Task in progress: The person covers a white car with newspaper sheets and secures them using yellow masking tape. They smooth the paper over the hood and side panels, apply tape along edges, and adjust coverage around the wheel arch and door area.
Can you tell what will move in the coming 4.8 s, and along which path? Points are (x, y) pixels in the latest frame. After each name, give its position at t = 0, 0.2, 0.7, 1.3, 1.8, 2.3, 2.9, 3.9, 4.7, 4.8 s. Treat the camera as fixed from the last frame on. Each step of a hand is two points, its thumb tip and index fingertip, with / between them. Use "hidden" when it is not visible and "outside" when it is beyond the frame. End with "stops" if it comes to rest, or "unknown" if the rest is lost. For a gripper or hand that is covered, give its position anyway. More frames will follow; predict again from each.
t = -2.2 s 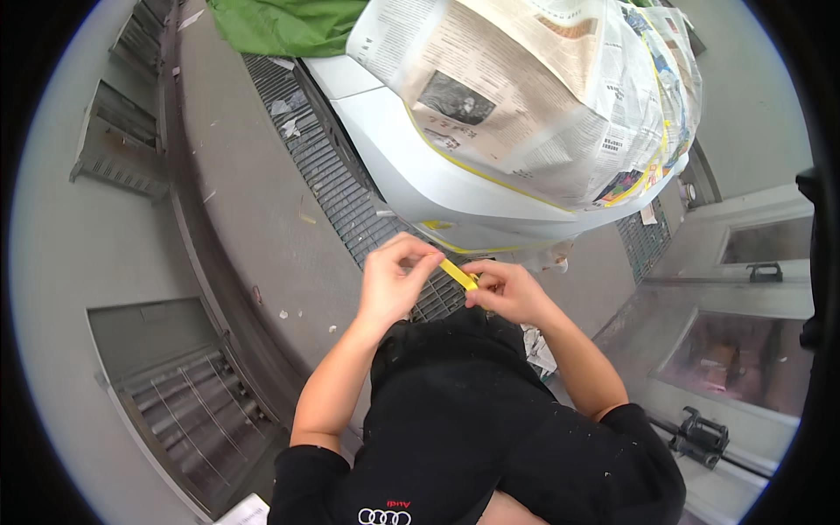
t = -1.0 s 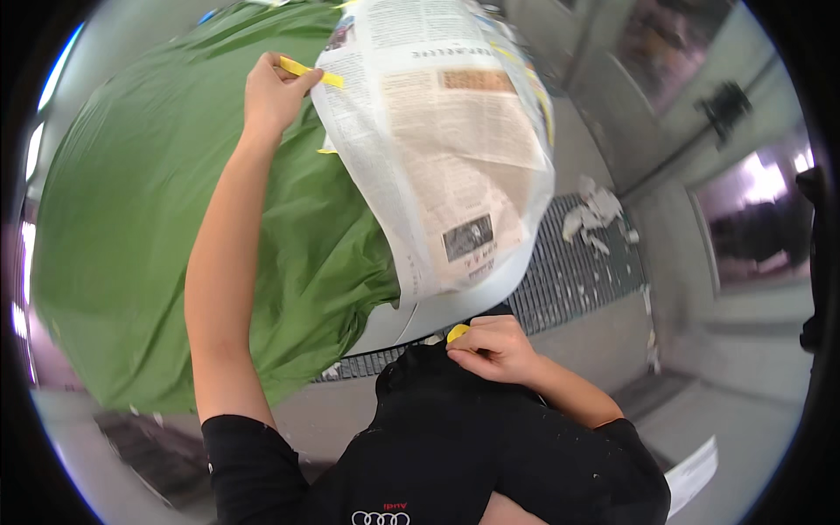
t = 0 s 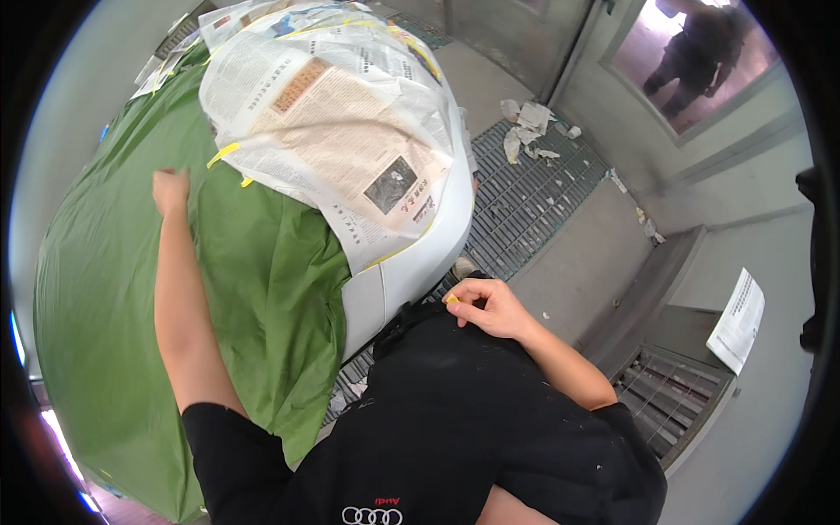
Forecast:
yellow masking tape roll: (453, 301) (454, 320) (511, 288) (599, 209) hidden hidden (643, 175) hidden hidden hidden
newspaper sheet with colorful city picture: (736, 320) (736, 320) (736, 320) (736, 320) (736, 320) (736, 320) (736, 320) (723, 341) (670, 215) (669, 213)
left hand: (188, 161)/(173, 171) (289, 79)/(282, 76) (410, 159)/(393, 120) (520, 268)/(509, 281) (567, 238)/(581, 259) (659, 246)/(666, 246) (697, 266)/(695, 275) (722, 307)/(719, 306) (668, 262)/(653, 259) (668, 272)/(652, 262)
right hand: (449, 307)/(446, 306) (450, 333)/(444, 317) (509, 300)/(500, 290) (603, 217)/(596, 204) (643, 190)/(640, 198) (670, 144)/(669, 151) (642, 185)/(640, 194) (637, 224)/(641, 231) (674, 199)/(664, 217) (673, 194)/(661, 211)

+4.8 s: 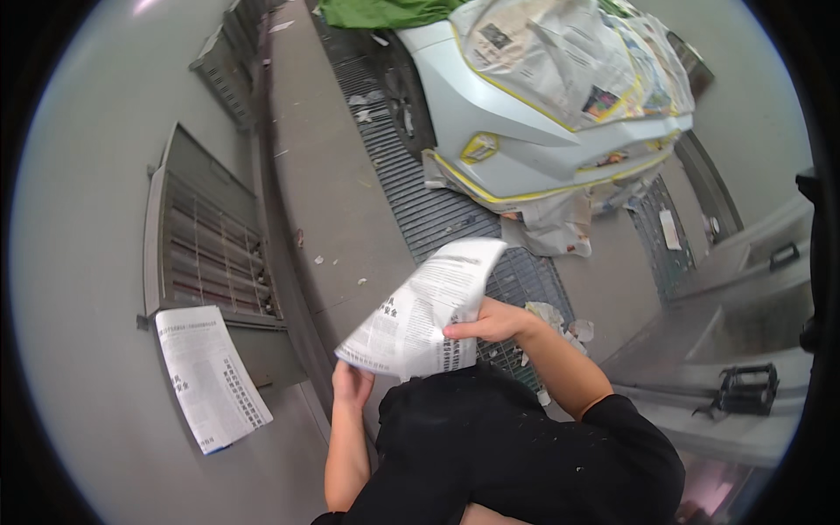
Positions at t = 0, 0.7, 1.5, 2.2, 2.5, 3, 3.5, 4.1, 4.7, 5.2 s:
yellow masking tape roll: hidden (615, 275) (503, 283) (525, 264) (526, 266) (495, 219) (464, 177) hidden hidden (265, 5)
newspaper sheet with colorful city picture: (423, 316) (518, 279) (457, 310) (536, 279) (545, 261) (505, 229) (437, 165) (363, 136) (299, 80) (274, 73)
left hand: (345, 342)/(366, 329) (421, 291)/(429, 287) (364, 264)/(361, 253) (459, 297)/(447, 293) (471, 279)/(459, 279) (417, 233)/(417, 231) (421, 199)/(419, 188) (318, 154)/(309, 156) (181, 171)/(175, 181) (197, 188)/(157, 211)
right hand: (447, 331)/(429, 311) (586, 285)/(591, 272) (505, 335)/(490, 325) (472, 285)/(494, 258) (477, 285)/(497, 253) (480, 256)/(476, 241) (426, 198)/(429, 180) (395, 145)/(393, 143) (341, 42)/(338, 48) (266, 21)/(259, 21)

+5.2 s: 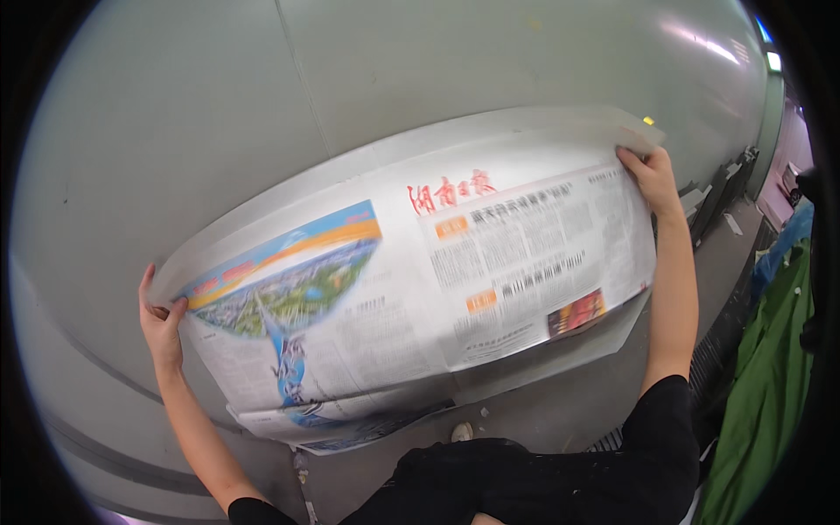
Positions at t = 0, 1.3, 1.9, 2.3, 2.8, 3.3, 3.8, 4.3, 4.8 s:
yellow masking tape roll: (648, 122) (376, 152) (455, 82) (527, 27) (522, 31) (637, 66) (614, 102) (577, 155) (595, 174)
newspaper sheet with peach panel and dark photo: (525, 127) (230, 182) (230, 182) (230, 182) (230, 182) (230, 182) (230, 182) (230, 182) hidden
long yellow tape strip: hidden hidden (310, 122) (297, 76) (344, 61) (363, 89) (351, 76) stops
left hand: (175, 294)/(147, 266) (352, 196)/(334, 181) (157, 221)/(168, 224) (95, 272)/(99, 269) (166, 232)/(131, 229) (457, 150)/(474, 130) (599, 138)/(621, 97) (548, 133)/(561, 78) (374, 269)/(330, 227)
right hand: (625, 154)/(621, 141) (376, 206)/(377, 180) (458, 130)/(459, 75) (524, 41)/(529, 29) (517, 40)/(519, 25) (634, 74)/(638, 64) (635, 70)/(653, 84) (523, 182)/(574, 155) (527, 191)/(588, 171)

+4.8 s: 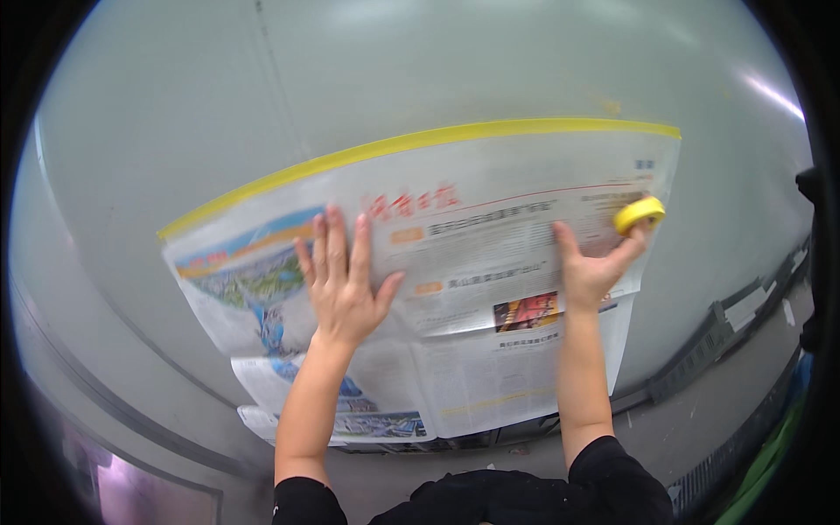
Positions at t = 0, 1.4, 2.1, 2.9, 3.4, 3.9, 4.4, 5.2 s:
yellow masking tape roll: (639, 215) (610, 82) (592, 85) (694, 190) (725, 241) (767, 263) (644, 204) (619, 372)
newspaper sheet with colorful city picture: (417, 308) (423, 303) (423, 303) (423, 303) (423, 303) (421, 292) (400, 296) (454, 352)
long yellow tape strip: hidden (290, 163) (386, 116) (485, 110) (485, 110) (375, 117) (304, 164) (701, 260)
left hand: (388, 268)/(350, 219) (153, 239)/(154, 244) (273, 222)/(248, 198) (634, 204)/(666, 147) (459, 192)/(431, 120) (156, 242)/(149, 239) (139, 278)/(128, 280) (400, 397)/(386, 381)
right hand: (561, 222)/(633, 211) (605, 92)/(610, 82) (567, 102)/(586, 96) (681, 117)/(702, 131) (715, 232)/(723, 225) (771, 223)/(766, 222) (622, 143)/(617, 112) (631, 308)/(630, 296)

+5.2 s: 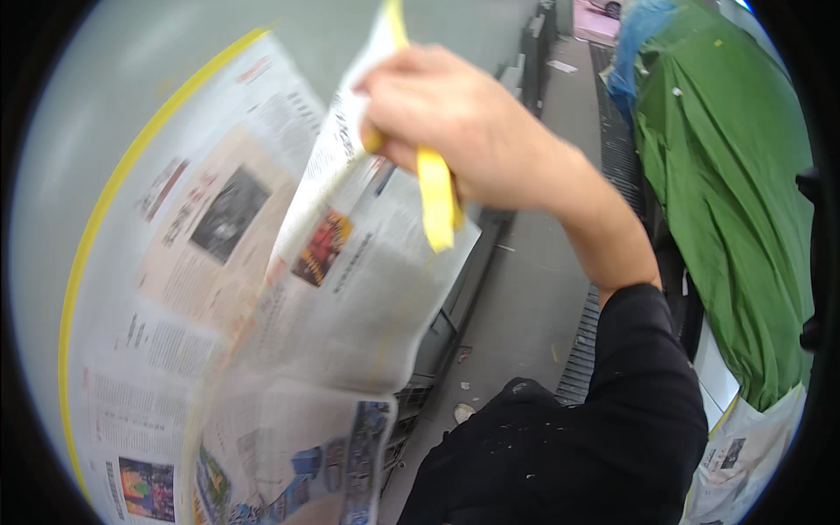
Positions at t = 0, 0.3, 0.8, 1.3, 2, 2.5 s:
yellow masking tape roll: (437, 197) (596, 263) (579, 393) (663, 345) hidden hidden
newspaper sheet with colorful city picture: (322, 348) (440, 273) (550, 300) (626, 335) (602, 393) (611, 386)
long yellow tape strip: (395, 26) (600, 267) (624, 298) (683, 307) (633, 408) (631, 406)
left hand: (310, 426)/(284, 427) (424, 313)/(387, 308) (625, 166)/(617, 161) (682, 286)/(687, 268) (593, 454)/(598, 446) (612, 438)/(623, 419)
right hand: (389, 144)/(374, 133) (591, 241)/(596, 229) (587, 383)/(596, 368) (666, 326)/(671, 322) (652, 422)/(650, 426) (636, 438)/(636, 441)

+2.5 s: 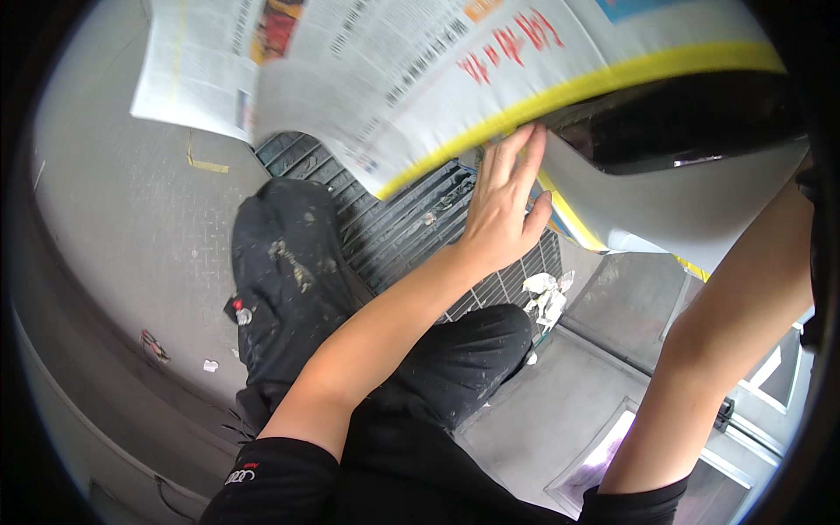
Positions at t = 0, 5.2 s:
newspaper sheet with colorful city picture: (394, 72) (396, 104)
long yellow tape strip: (577, 89) (672, 186)
left hand: (541, 194)/(535, 131) (563, 205)/(574, 150)

